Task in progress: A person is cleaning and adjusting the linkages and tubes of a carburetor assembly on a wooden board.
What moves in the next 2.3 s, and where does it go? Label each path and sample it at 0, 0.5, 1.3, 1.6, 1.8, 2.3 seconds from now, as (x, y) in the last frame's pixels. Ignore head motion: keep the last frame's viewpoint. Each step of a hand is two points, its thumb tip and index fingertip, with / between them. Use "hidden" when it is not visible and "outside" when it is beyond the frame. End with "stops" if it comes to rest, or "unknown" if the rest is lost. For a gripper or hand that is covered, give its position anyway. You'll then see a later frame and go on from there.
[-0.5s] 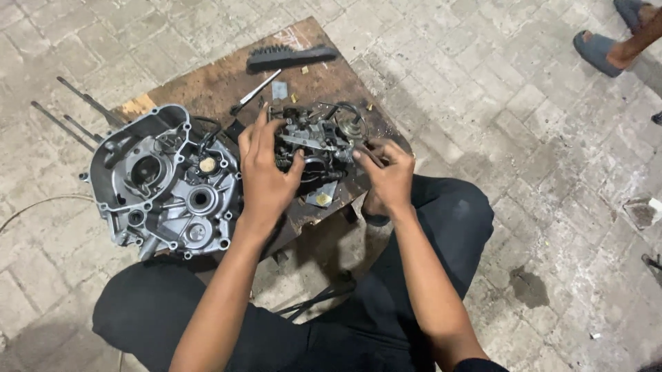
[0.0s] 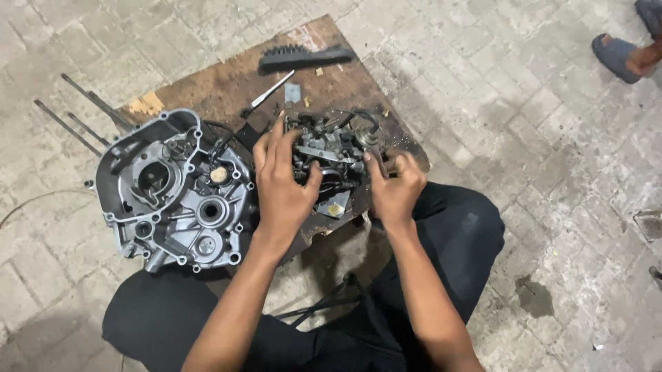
short black rubber tube: (382, 164) (390, 169) (401, 179) (392, 176) (401, 173) (397, 179)
right hand: (369, 155)/(383, 174) (375, 162)/(392, 177) (388, 164)/(399, 172) (380, 161)/(382, 163) (388, 163)/(393, 157) (384, 171)/(387, 166)

